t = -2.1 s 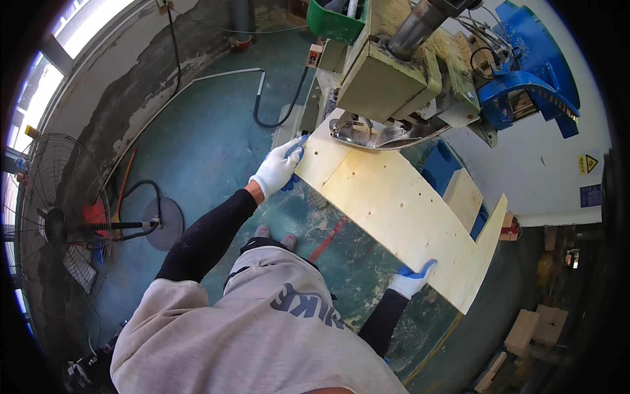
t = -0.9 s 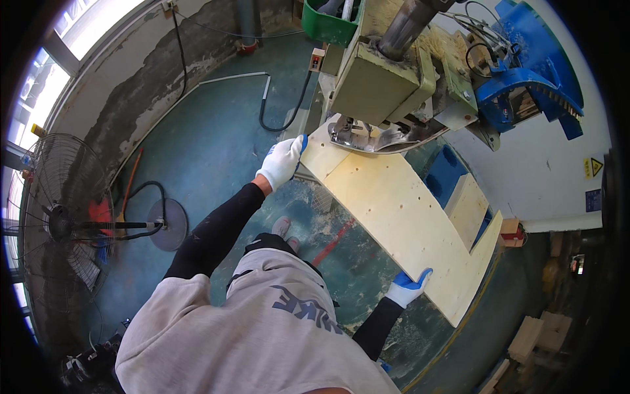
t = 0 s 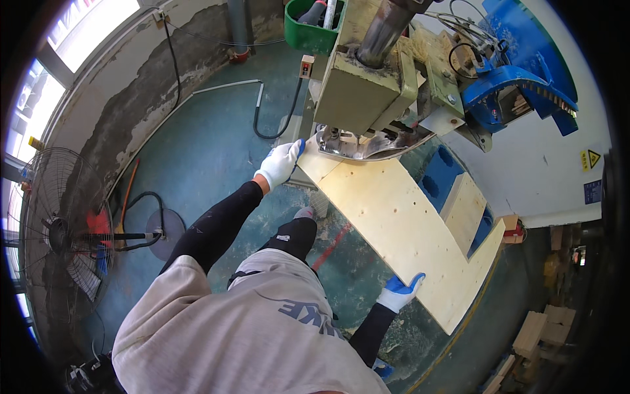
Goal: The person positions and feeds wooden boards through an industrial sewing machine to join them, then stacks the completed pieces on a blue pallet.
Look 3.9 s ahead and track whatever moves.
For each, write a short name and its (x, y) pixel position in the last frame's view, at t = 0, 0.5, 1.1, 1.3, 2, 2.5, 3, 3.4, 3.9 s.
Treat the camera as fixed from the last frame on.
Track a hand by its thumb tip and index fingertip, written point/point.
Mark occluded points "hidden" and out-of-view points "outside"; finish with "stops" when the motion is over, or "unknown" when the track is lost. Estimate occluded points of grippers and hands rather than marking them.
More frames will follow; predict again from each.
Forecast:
L-shaped plywood board with metal inserts: (408, 229) (413, 222) (324, 210) (323, 202) (322, 191) (343, 198) (342, 197) (340, 198) (337, 198)
left hand: (301, 141)/(299, 150) (302, 137)/(300, 152) (183, 138)/(188, 137) (188, 122)/(192, 119) (199, 108)/(201, 93) (223, 110)/(225, 95) (225, 107)/(228, 90) (231, 102)/(235, 89) (183, 98)/(213, 97)
right hand: (425, 276)/(423, 262) (429, 271)/(427, 258) (344, 256)/(341, 240) (339, 245)/(337, 230) (341, 233)/(340, 219) (360, 241)/(358, 228) (354, 239)/(353, 227) (385, 270)/(385, 254) (385, 268)/(385, 254)

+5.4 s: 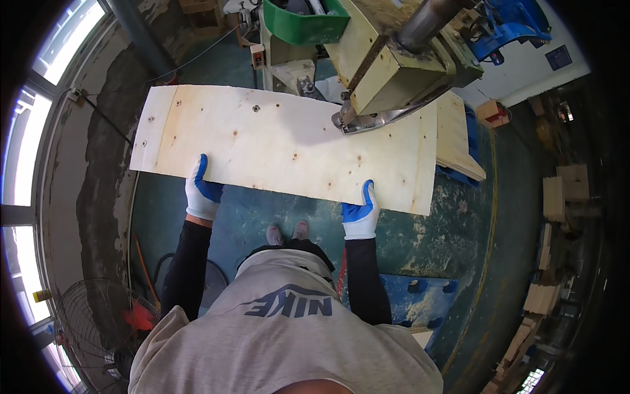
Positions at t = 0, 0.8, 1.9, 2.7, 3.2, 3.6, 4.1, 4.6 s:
L-shaped plywood board with metal inserts: (317, 150) (316, 150) (277, 182) (255, 174) (251, 169) (249, 152) (184, 167) (172, 182)
left hand: (202, 155)/(212, 147) (265, 164)/(269, 157) (190, 186)/(192, 177) (177, 184)/(173, 173) (174, 165)/(173, 155) (195, 161)/(194, 147) (158, 183)/(163, 170) (149, 199)/(153, 187)
right hand: (371, 184)/(364, 174) (420, 197)/(421, 192) (386, 191)/(380, 189) (353, 173)/(347, 176) (345, 176)/(339, 175) (344, 171)/(338, 169) (308, 174)/(303, 172) (312, 152)/(308, 147)

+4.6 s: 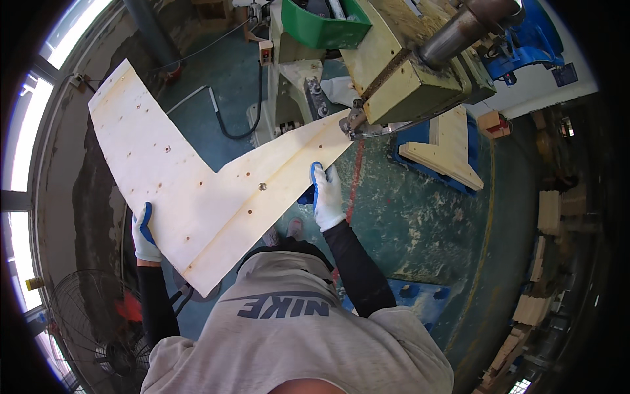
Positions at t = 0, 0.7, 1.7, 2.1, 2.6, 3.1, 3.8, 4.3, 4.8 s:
L-shaped plywood board with metal inserts: (172, 189) (165, 182) (235, 262) (398, 227) (487, 210) (505, 184) (462, 153) (452, 150) (455, 150)
left hand: (148, 205)/(152, 191) (144, 201)/(150, 185) (242, 265)/(240, 262) (386, 225)/(387, 224) (496, 205)/(493, 199) (510, 183)/(507, 177) (462, 160)/(458, 156) (454, 159)/(449, 152) (428, 116)/(419, 112)
right hand: (317, 165)/(312, 158) (307, 169)/(302, 173) (362, 224)/(351, 217) (471, 235)/(465, 237) (513, 254)/(512, 253) (515, 193)/(516, 192) (474, 156)/(475, 157) (462, 157)/(464, 157) (469, 140)/(469, 141)

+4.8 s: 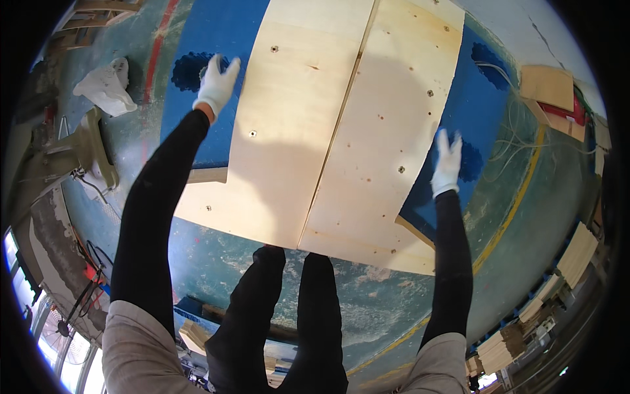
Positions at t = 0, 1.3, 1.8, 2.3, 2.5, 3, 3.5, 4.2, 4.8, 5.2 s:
L-shaped plywood board with metal inserts: (372, 156) (375, 157) (399, 108) (397, 100) (394, 100) (395, 108) (389, 124) stops
left hand: (236, 60)/(218, 54) (213, 280)/(214, 277) (248, 268)/(256, 271) (293, 262)/(307, 247) (300, 252)/(313, 235) (295, 265)/(310, 249) (238, 254)/(248, 243) (245, 251)/(252, 240) (254, 255)/(257, 245) (268, 259)/(272, 248)
right hand: (442, 131)/(454, 129) (441, 281)/(447, 268) (491, 30)/(491, 28) outside outside outside outside outside outside outside

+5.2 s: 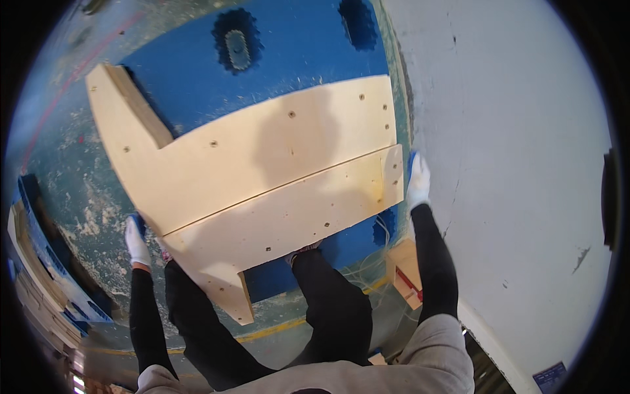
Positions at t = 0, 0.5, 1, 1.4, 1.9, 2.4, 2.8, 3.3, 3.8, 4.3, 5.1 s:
left hand: (135, 216)/(141, 208) (111, 327)/(120, 318) (56, 318)/(61, 314) (25, 270)/(29, 268) (19, 190)/(23, 212) unknown
right hand: (421, 158)/(418, 155) (286, 298)/(290, 276) unknown

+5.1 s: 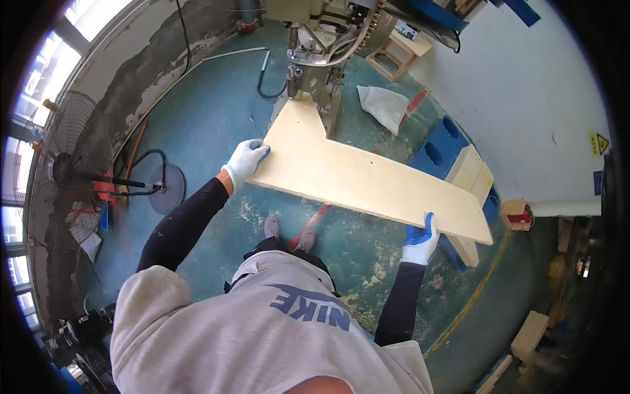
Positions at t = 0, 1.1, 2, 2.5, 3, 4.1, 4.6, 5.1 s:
plain L-shaped plywood board: (345, 175) (303, 178) (294, 213) (305, 222) (315, 221) (334, 213) (338, 184) (311, 117)
left hand: (270, 152)/(271, 152) (254, 161)/(251, 153) (224, 218)/(215, 195) (227, 217)/(223, 192) (230, 219)/(225, 191) (236, 204)/(236, 181) (242, 170)/(242, 149) (253, 113)/(256, 98)
right hand: (429, 217)/(432, 211) (429, 225)/(430, 217) (407, 250)/(395, 233) (414, 271)/(403, 251) (414, 270)/(402, 251) (428, 274)/(421, 255) (434, 246)/(427, 229) (430, 196)/(422, 185)

